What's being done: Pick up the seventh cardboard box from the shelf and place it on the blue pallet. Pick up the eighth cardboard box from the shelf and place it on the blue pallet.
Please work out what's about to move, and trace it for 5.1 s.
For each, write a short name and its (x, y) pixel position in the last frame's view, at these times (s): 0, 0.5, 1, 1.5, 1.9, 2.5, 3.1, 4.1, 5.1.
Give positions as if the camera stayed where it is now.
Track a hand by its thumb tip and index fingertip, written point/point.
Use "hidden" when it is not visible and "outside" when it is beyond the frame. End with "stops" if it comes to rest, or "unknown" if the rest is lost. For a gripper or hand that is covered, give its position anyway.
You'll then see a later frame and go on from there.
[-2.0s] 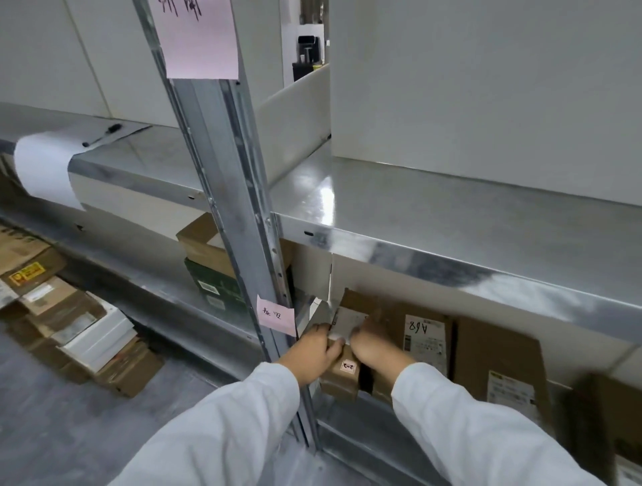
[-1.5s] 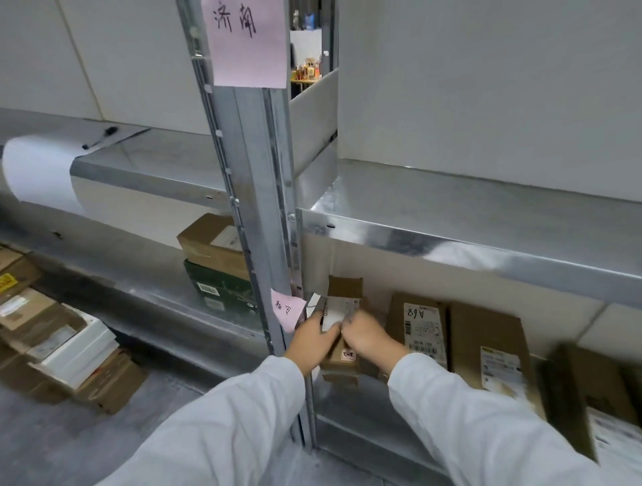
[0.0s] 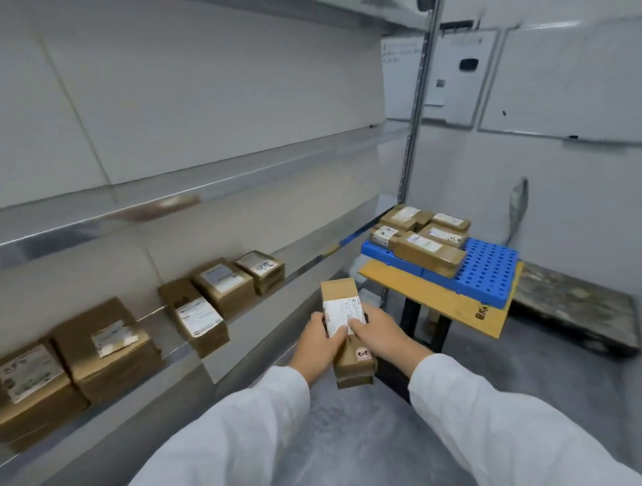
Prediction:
narrow cardboard box with small red sticker: (347, 331) (479, 293) (522, 266) (505, 235) (481, 216) (448, 202) (396, 202) (406, 202) (448, 182)
left hand: (345, 324)/(333, 312) (482, 286)/(471, 277) (526, 259)/(519, 253) (508, 229)/(499, 225) (486, 210)/(476, 207) (444, 204)/(434, 202) (390, 206)/(380, 205) (397, 209)/(385, 209) (451, 238)/(430, 237)
right hand: (351, 318)/(347, 307) (487, 284)/(478, 274) (533, 258)/(527, 253) (512, 227)/(508, 224) (484, 211)/(478, 207) (442, 201)/(431, 200) (392, 202)/(383, 200) (401, 203)/(393, 198) (442, 228)/(413, 221)

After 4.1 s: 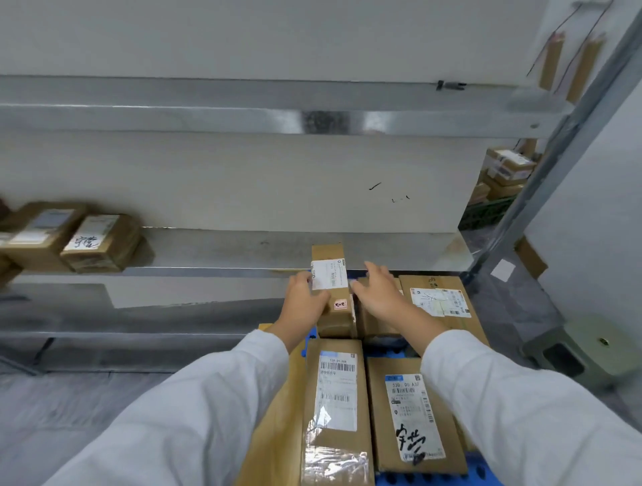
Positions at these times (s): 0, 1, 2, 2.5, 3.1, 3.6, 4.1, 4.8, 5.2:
left hand: (327, 288)/(314, 271) outside outside outside outside outside outside outside outside
right hand: (352, 280)/(366, 259) outside outside outside outside outside outside outside outside

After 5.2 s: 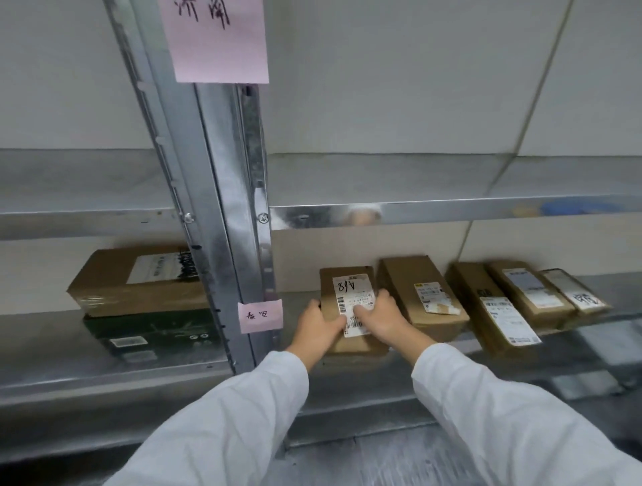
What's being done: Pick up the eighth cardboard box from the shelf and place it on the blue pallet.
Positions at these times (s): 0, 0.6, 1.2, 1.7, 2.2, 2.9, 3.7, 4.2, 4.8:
cardboard box marked 894: (352, 312) (397, 375) outside outside outside outside outside outside outside
left hand: (345, 316)/(328, 306) (393, 385)/(364, 359) outside outside outside outside outside outside outside
right hand: (355, 308)/(373, 298) (401, 369)/(412, 347) outside outside outside outside outside outside outside

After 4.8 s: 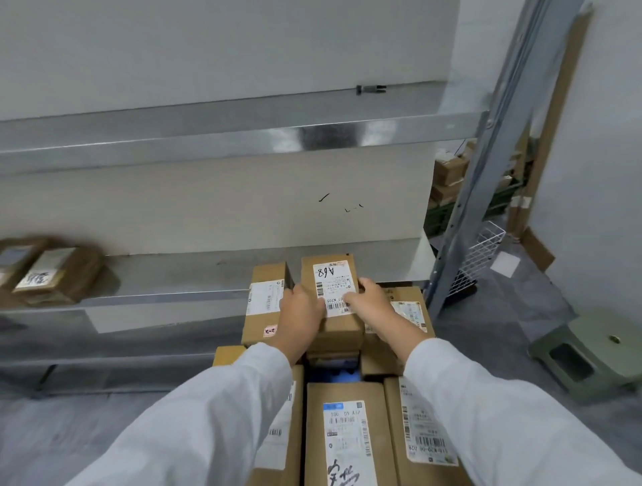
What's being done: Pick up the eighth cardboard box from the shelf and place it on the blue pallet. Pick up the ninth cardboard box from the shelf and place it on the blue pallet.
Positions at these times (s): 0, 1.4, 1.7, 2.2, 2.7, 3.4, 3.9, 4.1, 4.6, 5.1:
left hand: (317, 295)/(304, 291) outside outside outside outside outside outside outside outside outside
right hand: (346, 294)/(349, 284) outside outside outside outside outside outside outside outside outside

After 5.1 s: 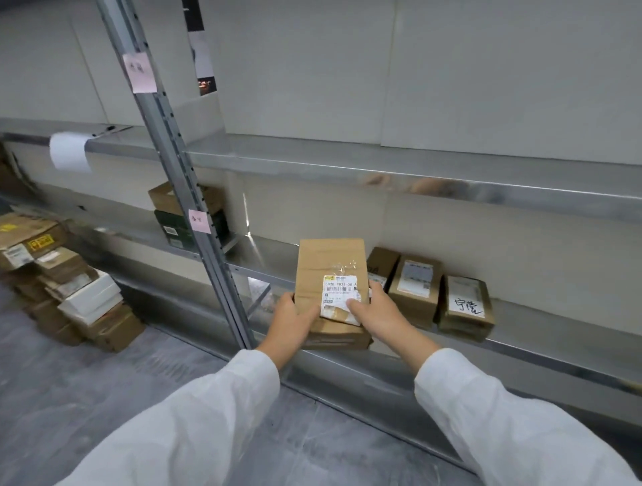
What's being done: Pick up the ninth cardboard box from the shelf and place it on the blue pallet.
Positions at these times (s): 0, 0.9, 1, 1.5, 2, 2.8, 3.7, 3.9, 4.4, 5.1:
wide cardboard box with yellow-marked label: (332, 291) (563, 438) (603, 472) outside hidden hidden outside outside outside hidden
left hand: (322, 302)/(307, 296) (531, 447)/(504, 409) (567, 485)/(532, 437) outside unknown
right hand: (348, 299)/(360, 281) outside/(633, 465) outside unknown

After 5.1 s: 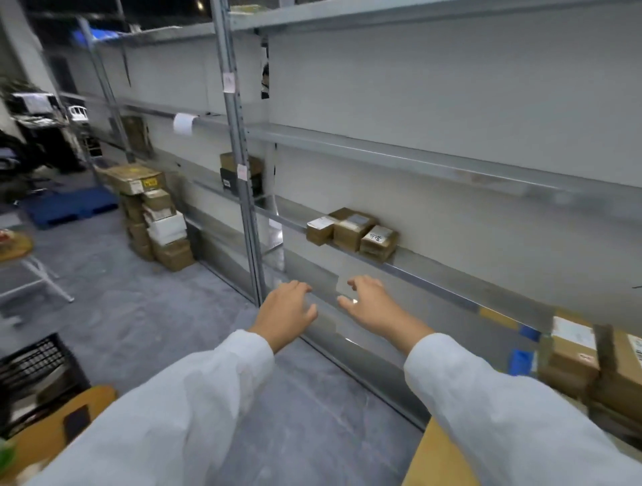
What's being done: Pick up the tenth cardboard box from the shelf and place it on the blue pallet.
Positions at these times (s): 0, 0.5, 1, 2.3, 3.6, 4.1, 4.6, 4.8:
long narrow cardboard box with black handwriting: (326, 226) (326, 226) (326, 226) (327, 219) (315, 231) (410, 308) (514, 429) (543, 431)
left hand: (315, 301)/(311, 285) (288, 275)/(286, 263) (297, 231)/(296, 222) (316, 218)/(318, 219) (304, 232)/(307, 228) (387, 304)/(396, 296) (480, 409)/(489, 398) (518, 420)/(519, 406)
right hand: (338, 295)/(350, 279) (302, 275)/(314, 265) (308, 234)/(317, 230) (320, 223)/(332, 220) (319, 231)/(326, 228) (411, 312)/(422, 305) (527, 447)/(556, 449) (566, 448)/(588, 443)

